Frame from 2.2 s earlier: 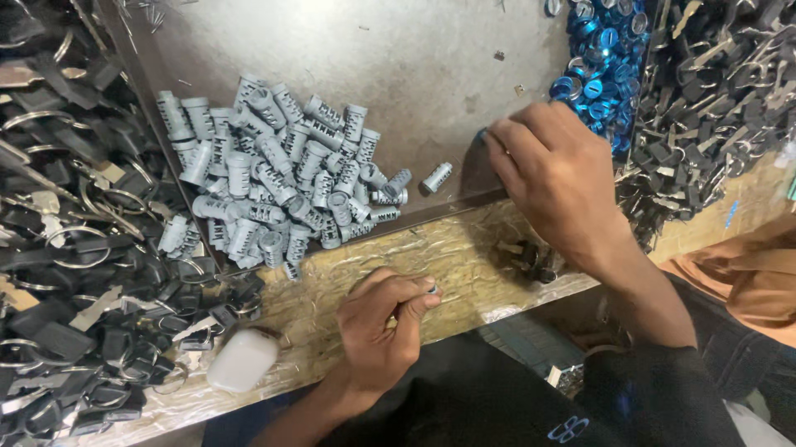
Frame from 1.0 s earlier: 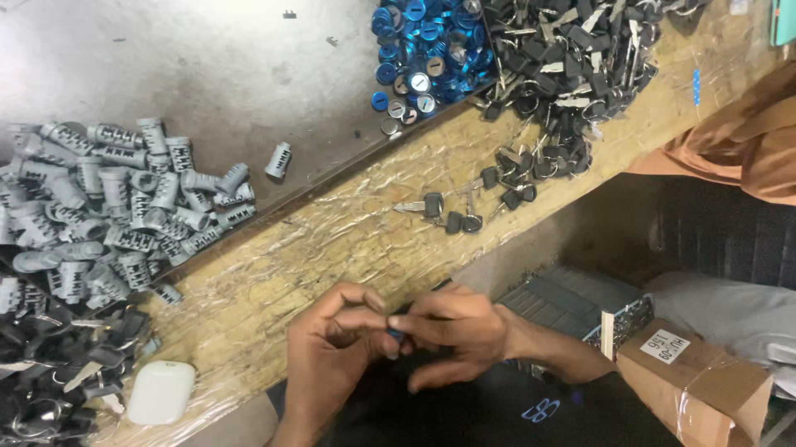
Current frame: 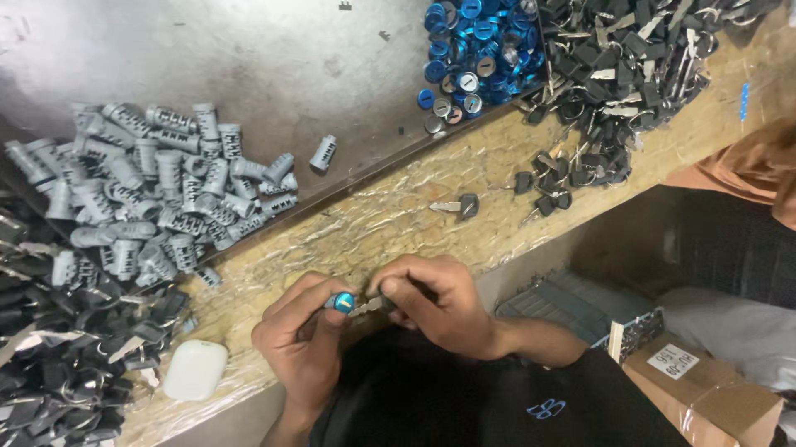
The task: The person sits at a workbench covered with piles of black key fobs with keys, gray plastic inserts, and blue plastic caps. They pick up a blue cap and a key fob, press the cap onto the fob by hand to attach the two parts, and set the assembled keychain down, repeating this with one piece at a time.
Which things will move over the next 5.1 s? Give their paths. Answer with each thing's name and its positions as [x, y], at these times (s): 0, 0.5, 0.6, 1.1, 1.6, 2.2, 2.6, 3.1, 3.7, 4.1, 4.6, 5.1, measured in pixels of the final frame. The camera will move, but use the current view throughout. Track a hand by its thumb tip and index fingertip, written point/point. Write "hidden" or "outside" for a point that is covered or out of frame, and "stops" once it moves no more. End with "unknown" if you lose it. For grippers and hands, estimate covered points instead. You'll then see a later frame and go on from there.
gray lock cylinder: [332, 302] [342, 315] [345, 317] [377, 277] [345, 256] stops
blue lock cap: [345, 302] [350, 311] [354, 310] [387, 271] [376, 261] [361, 248] stops
pair of black-headed keys on a ring: [377, 303] [391, 321] [385, 323] [396, 272] [391, 241] [380, 241] stops
left hand: [349, 297]/[347, 286] [355, 315]/[352, 304] [356, 317]/[354, 305] [382, 281]/[385, 259] [364, 278]/[367, 247] [368, 289]/[381, 286] [345, 264]/[341, 256] [330, 276]/[339, 281] [353, 279]/[363, 286] [367, 286]/[372, 284] [369, 270]/[366, 271] [366, 258]/[362, 259]
right hand: [392, 289]/[381, 292] [400, 318]/[395, 299] [401, 324]/[397, 307] [398, 282]/[400, 225] [429, 42]/[421, 27] [372, 283]/[347, 295] outside outside [389, 275]/[385, 278] [398, 277]/[389, 277] [395, 221]/[386, 214] outside

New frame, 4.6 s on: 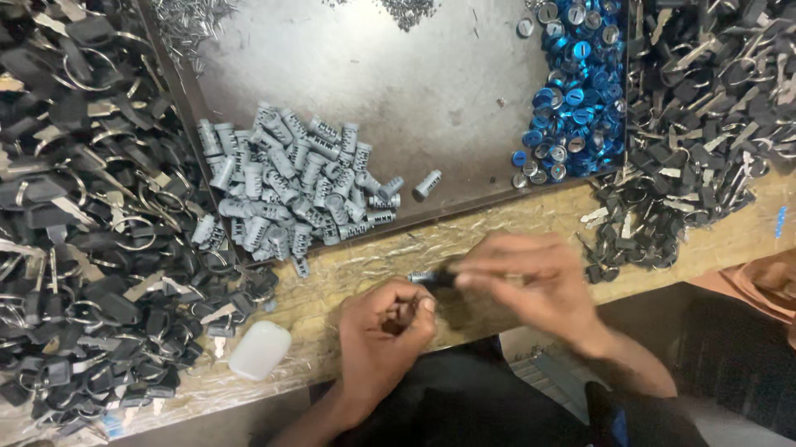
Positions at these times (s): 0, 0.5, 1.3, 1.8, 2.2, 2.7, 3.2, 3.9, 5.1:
gray lock cylinder: [428, 185] [428, 185] [428, 185] [428, 185] [428, 185] [463, 196] [471, 316] [459, 331] [458, 337]
left hand: [428, 301]/[425, 301] [427, 289]/[423, 289] [436, 306]/[449, 302] [416, 312]/[421, 304] [418, 303]/[423, 302] [424, 288]/[431, 295] [449, 311]/[456, 323] [451, 333]/[439, 337] [446, 340]/[437, 347]
right hand: [468, 261]/[461, 253] [492, 34]/[488, 28] [454, 314]/[470, 316] [453, 326]/[443, 304] [473, 230]/[462, 200] [481, 203]/[454, 179] [486, 315]/[473, 299] [486, 331]/[463, 315] [475, 330]/[458, 320]

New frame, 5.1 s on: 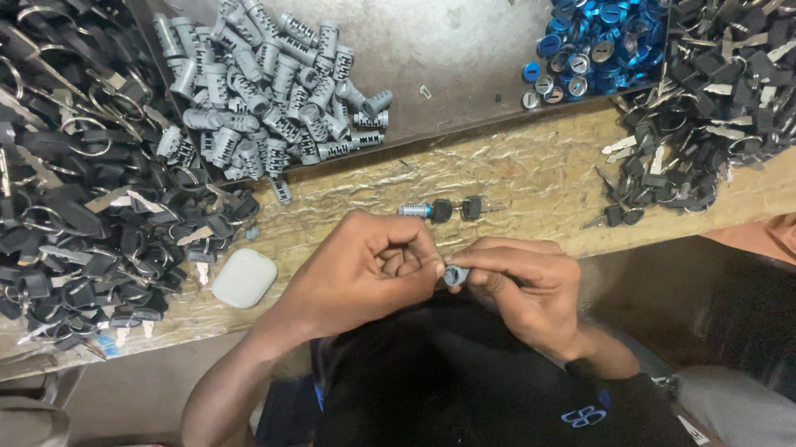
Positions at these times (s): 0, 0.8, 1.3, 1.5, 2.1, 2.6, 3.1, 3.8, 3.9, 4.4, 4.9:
gray lock cylinder: [413, 211] [413, 211] [413, 211] [413, 211] [413, 211] [413, 211] [413, 211] [527, 192] [444, 229] hidden hidden
blue lock cap: [428, 211] [428, 211] [428, 211] [428, 211] [428, 211] [428, 211] [428, 211] [515, 203] [458, 232] [473, 234] hidden
pair of black-headed keys on a ring: [456, 209] [456, 209] [456, 209] [456, 209] [456, 209] [456, 209] [456, 209] [495, 233] [469, 246] [471, 250] hidden
gray lock cylinder: [455, 274] [452, 258] [445, 264] [419, 231] [412, 226] [449, 317] [438, 298] [422, 272] [414, 265] hidden hidden
blue lock cap: [531, 72] [531, 72] [531, 72] [531, 72] [480, 63] [460, 304] [434, 284] [429, 271] [420, 264] [452, 269] hidden
left hand: [439, 274]/[430, 281] [437, 258]/[427, 261] [451, 269]/[443, 245] [416, 225]/[417, 217] [400, 231]/[407, 220] [453, 301]/[448, 293] [432, 271]/[443, 260] [430, 272]/[428, 263] [425, 269]/[425, 260] [448, 270]/[449, 263] [415, 229]/[417, 235]
right hand: [475, 269]/[456, 257] [467, 260]/[457, 242] [456, 272]/[448, 243] [535, 159]/[529, 141] [489, 94]/[491, 66] [467, 309]/[472, 284] [462, 299]/[457, 273] [504, 248]/[510, 228] [469, 262]/[480, 244] [463, 266]/[478, 261] outside

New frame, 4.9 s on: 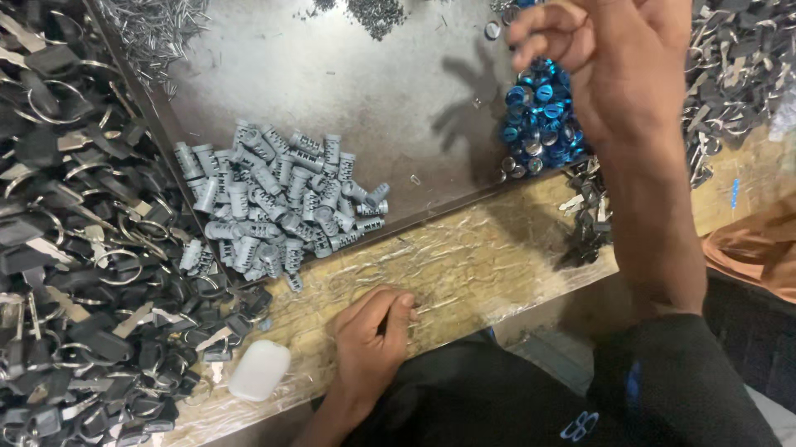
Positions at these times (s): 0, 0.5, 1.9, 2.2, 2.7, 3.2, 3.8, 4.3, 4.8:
left hand: [410, 294]/[412, 299] [416, 287]/[417, 289] [398, 284]/[402, 284] [382, 284]/[391, 281] [428, 300]/[432, 298] [421, 291]/[420, 293] [415, 284]/[413, 284] [419, 288]/[428, 279] [418, 303]/[430, 301]
right hand: outside [471, 133]/[479, 127] [432, 11]/[427, 4] [449, 174]/[444, 171] [454, 294]/[448, 295] [456, 252]/[449, 242] [446, 51]/[456, 42] [437, 294]/[450, 288] [436, 308]/[447, 308]

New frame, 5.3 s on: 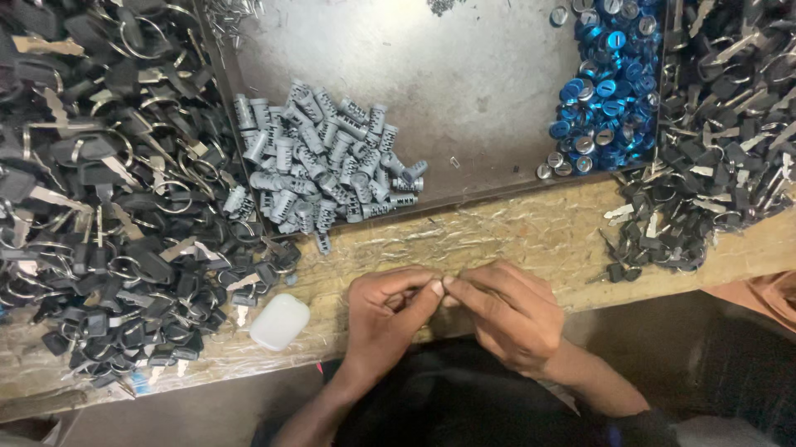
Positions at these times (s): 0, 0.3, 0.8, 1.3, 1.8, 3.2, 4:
gray lock cylinder: [415, 169] [415, 169] [466, 223] [471, 289] [473, 296] [433, 275] hidden
blue lock cap: hidden hidden hidden hidden hidden [463, 251] [461, 300]
left hand: [439, 286]/[449, 282] [424, 275]/[429, 277] [427, 268]/[436, 276] [452, 285]/[455, 292] [475, 302]/[464, 288] [431, 282]/[431, 273] [461, 289]/[469, 286]
right hand: [468, 302]/[456, 281] [448, 217]/[436, 191] [482, 230]/[470, 202] [476, 295]/[481, 274] [466, 306]/[477, 288] [490, 255]/[480, 231] [470, 334]/[484, 310]

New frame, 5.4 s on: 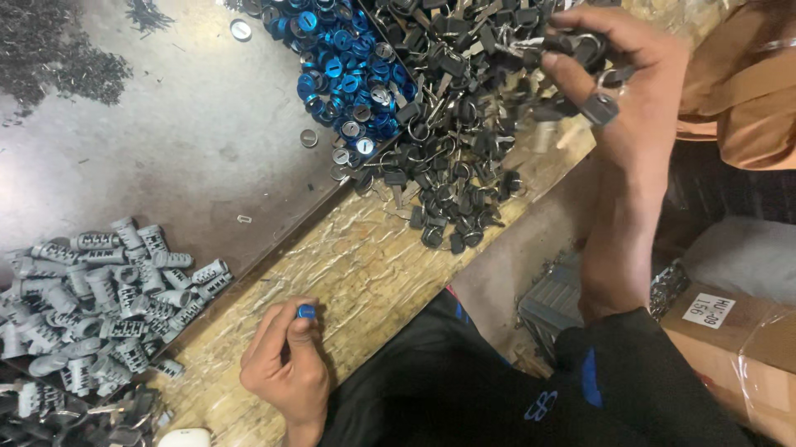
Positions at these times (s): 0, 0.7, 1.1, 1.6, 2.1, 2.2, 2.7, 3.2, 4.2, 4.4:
gray lock cylinder: [300, 315] [304, 315] [294, 333] [282, 369] [298, 321] [295, 315] [286, 299] [273, 307] stops
blue lock cap: [306, 310] [310, 309] [299, 324] [290, 360] [306, 313] [304, 308] [297, 293] [285, 300] stops
bunch of black-headed keys: [575, 65] [435, 106] hidden hidden hidden hidden hidden hidden hidden hidden
pair of black-headed keys on a ring: hidden hidden [404, 263] [313, 356] [323, 297] [316, 301] [326, 284] [314, 289] stops
left hand: [304, 307]/[308, 298] [312, 307]/[313, 299] [306, 320]/[326, 307] [315, 350]/[310, 331] [323, 315]/[320, 292] [319, 310]/[323, 294] [329, 313]/[334, 277] [297, 315]/[287, 308] [270, 296]/[267, 288] [285, 301]/[288, 283]
right hand: [556, 73]/[569, 28] [412, 130]/[424, 101] [427, 259]/[415, 243] [351, 340]/[343, 336] [366, 214]/[359, 189] [368, 186]/[363, 171] [388, 127]/[384, 119] outside [244, 53]/[250, 48] [274, 203]/[267, 204]

